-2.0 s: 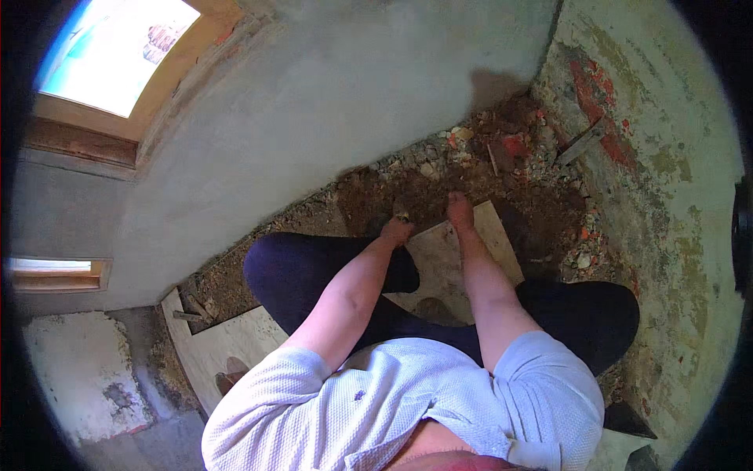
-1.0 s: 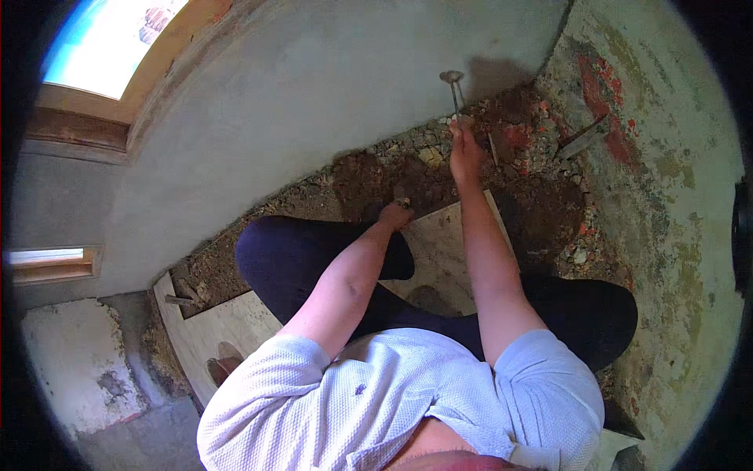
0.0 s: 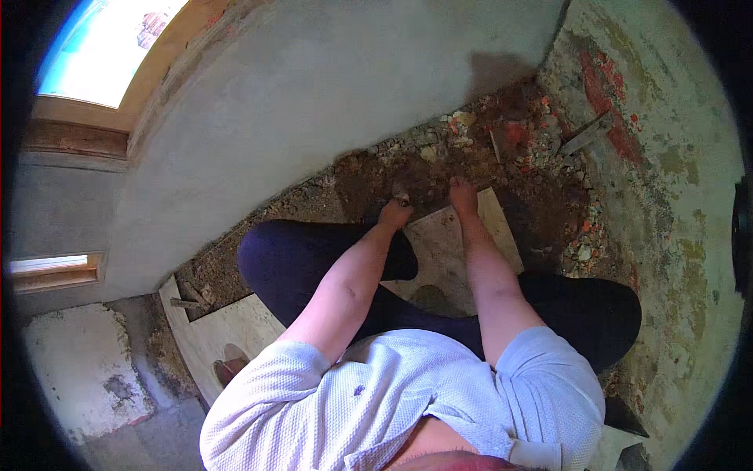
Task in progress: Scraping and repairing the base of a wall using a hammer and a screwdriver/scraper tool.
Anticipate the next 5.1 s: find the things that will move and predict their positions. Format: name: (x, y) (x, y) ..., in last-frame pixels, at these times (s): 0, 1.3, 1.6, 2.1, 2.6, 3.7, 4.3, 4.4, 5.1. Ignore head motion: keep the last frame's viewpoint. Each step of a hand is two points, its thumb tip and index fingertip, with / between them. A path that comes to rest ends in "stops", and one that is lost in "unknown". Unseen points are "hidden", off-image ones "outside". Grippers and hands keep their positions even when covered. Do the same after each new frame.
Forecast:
small metal hammer: (451, 179) (450, 173) (425, 108) (462, 121) (447, 134) (456, 177) (467, 146) (431, 163) (459, 172)
small scraper trowel: (401, 198) (406, 199) (390, 199) (409, 206) (399, 201) (406, 204) (408, 199) (387, 191) (401, 198)
left hand: (410, 208)/(405, 206) (418, 213)/(406, 214) (400, 218)/(392, 219) (413, 231)/(415, 226) (410, 221)/(406, 222) (410, 232)/(416, 220) (410, 224)/(409, 217) (394, 221)/(394, 216) (404, 225)/(404, 221)
right hand: (451, 177)/(457, 176) (449, 180)/(452, 180) (430, 135)/(431, 125) (467, 141)/(469, 136) (450, 150)/(455, 147) (462, 172)/(468, 171) (458, 158)/(463, 155) (438, 165)/(444, 161) (455, 172)/(459, 170)

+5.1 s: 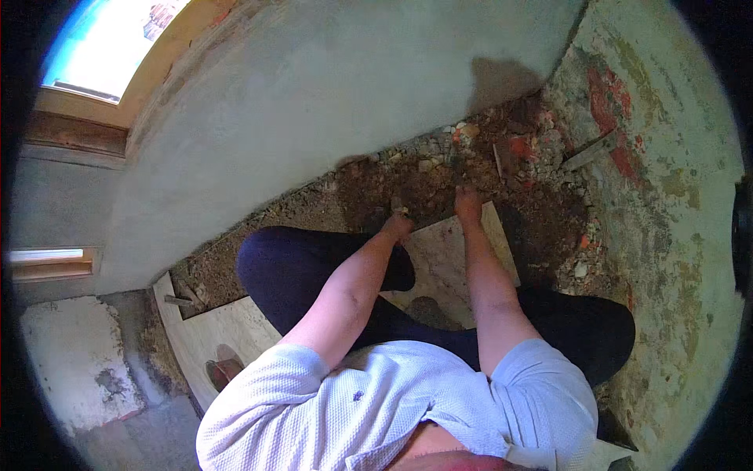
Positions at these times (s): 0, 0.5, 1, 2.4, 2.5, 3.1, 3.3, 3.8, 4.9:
small metal hammer: (459, 186) (459, 181) (466, 118) (452, 143) (446, 155) (439, 139) (449, 201) (436, 180) (451, 123)
right hand: (455, 186)/(459, 184) (453, 187)/(459, 186) (463, 141)/(468, 133) (452, 164)/(452, 156) (445, 171)/(447, 164) (439, 163)/(442, 154) (447, 193)/(452, 192) (446, 185)/(450, 179) (453, 147)/(457, 139)

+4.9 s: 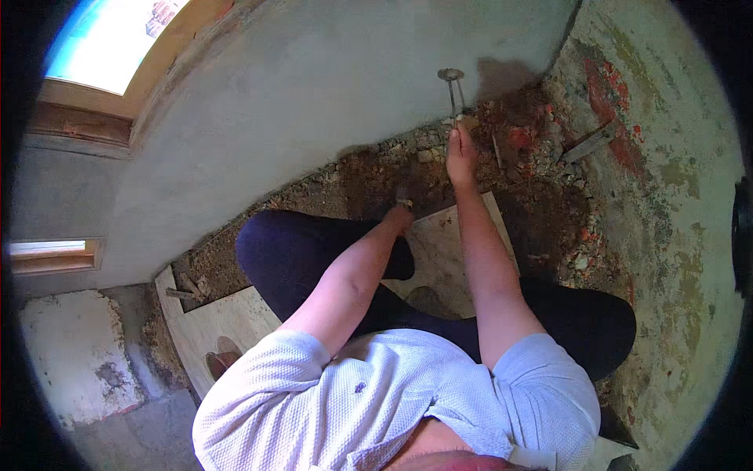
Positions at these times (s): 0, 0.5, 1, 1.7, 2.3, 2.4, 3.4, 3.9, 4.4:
small metal hammer: (454, 111) (481, 133) (459, 187) (433, 172) (446, 187) (453, 165) (460, 166) (466, 119) (481, 169)
small scraper trowel: (404, 200) (421, 193) (414, 197) (396, 195) (407, 195) (410, 197) (408, 200) (404, 198) (418, 200)
left hand: (405, 227)/(407, 223) (398, 224)/(400, 219) (409, 225)/(407, 223) (401, 219)/(401, 215) (411, 220)/(410, 222) (412, 222)/(410, 222) (418, 217)/(407, 217) (409, 212)/(407, 215) (415, 221)/(418, 216)
right hand: (455, 134)/(459, 127) (459, 149)/(462, 147) (456, 179)/(460, 178) (437, 173)/(440, 171) (442, 186)/(446, 183) (449, 172)/(453, 170) (459, 177)/(461, 168) (469, 146)/(473, 138) (473, 177)/(475, 172)

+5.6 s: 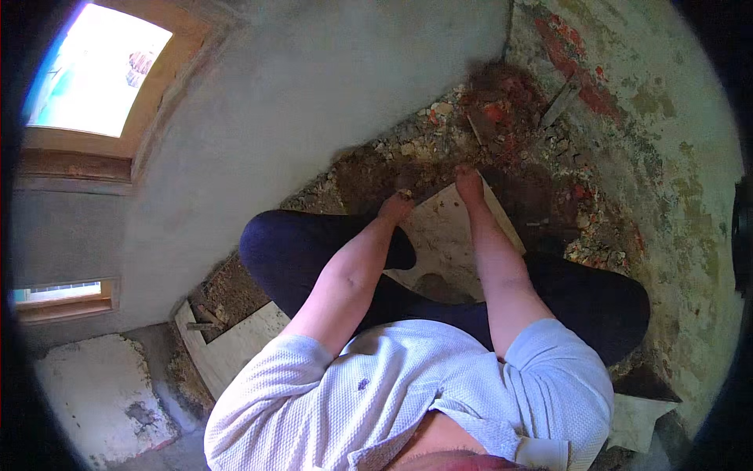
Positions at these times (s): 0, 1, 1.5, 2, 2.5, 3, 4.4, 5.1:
small metal hammer: (458, 172) (453, 108) (463, 113) (450, 163) (466, 174) (424, 88) (463, 138) (445, 164)
small scraper trowel: (405, 192) (409, 193) (406, 192) (398, 195) (420, 201) (387, 194) (410, 199) (399, 196)
left hand: (411, 206)/(407, 202) (416, 208)/(406, 196) (407, 208)/(404, 205) (409, 211)/(402, 207) (422, 224)/(421, 214) (382, 220)/(388, 205) (406, 225)/(408, 216) (405, 218)/(409, 211)
right hand: (456, 166)/(460, 165) (451, 130)/(454, 124) (459, 130)/(464, 127) (453, 161)/(457, 159) (464, 181)/(468, 175) (428, 114)/(429, 104) (457, 153)/(462, 151) (455, 170)/(461, 167)

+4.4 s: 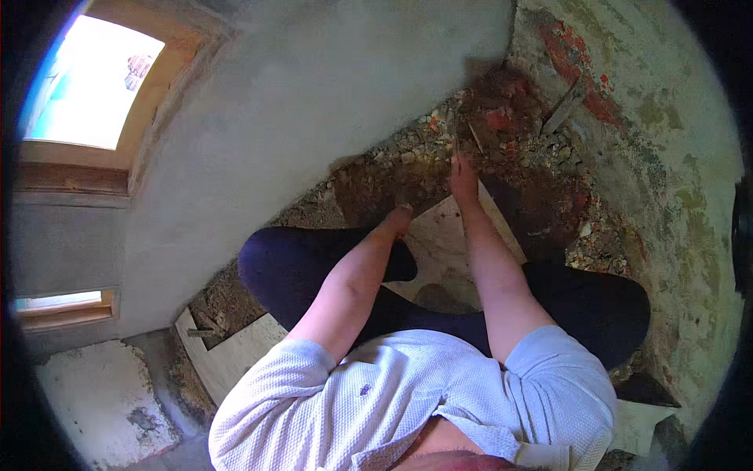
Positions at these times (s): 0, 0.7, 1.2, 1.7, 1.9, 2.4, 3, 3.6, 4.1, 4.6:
small metal hammer: (455, 142) (438, 169) (429, 110) (406, 107) (408, 111) (412, 103) (411, 119) (423, 143) (443, 184) (421, 156)
small scraper trowel: (404, 205) (392, 202) (393, 208) (379, 203) (373, 199) (386, 206) (389, 204) (385, 203) (395, 205) (383, 204)
left hand: (400, 231)/(402, 222) (399, 224)/(402, 216) (396, 232)/(395, 224) (389, 220)/(389, 213) (378, 220)/(378, 208) (390, 226)/(388, 220) (392, 230)/(395, 219) (394, 225)/(395, 214) (397, 225)/(399, 219) (386, 224)/(383, 221)
right hand: (450, 159)/(455, 156) (449, 176)/(455, 172) (435, 133)/(440, 125) (423, 132)/(424, 125) (414, 138)/(417, 129) (421, 126)/(422, 121) (428, 140)/(432, 132) (426, 152)/(433, 146) (441, 179)/(446, 176) (422, 162)/(426, 158)

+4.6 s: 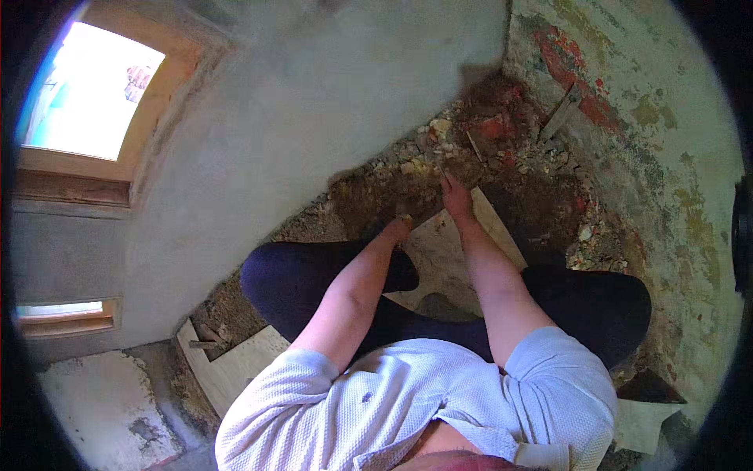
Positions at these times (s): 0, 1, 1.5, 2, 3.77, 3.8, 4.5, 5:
small metal hammer: (444, 172) (453, 149) (439, 188) (459, 167) (422, 135) (434, 140) (458, 152) (447, 138)
small scraper trowel: (404, 217) (421, 218) (393, 211) (419, 217) (404, 214) (411, 215) stops
left hand: (405, 236)/(403, 233) (421, 241)/(422, 236) (396, 237)/(402, 225) (424, 236)/(421, 227) (404, 239)/(408, 232) (408, 241)/(413, 233) (423, 227)/(414, 224) (422, 224)/(410, 220)
right hand: (444, 178)/(448, 175) (450, 164)/(454, 160) (442, 185)/(449, 184) (458, 181)/(462, 174) (432, 158)/(435, 154) (442, 161)/(444, 156) (458, 164)/(463, 157) (452, 157)/(456, 150)

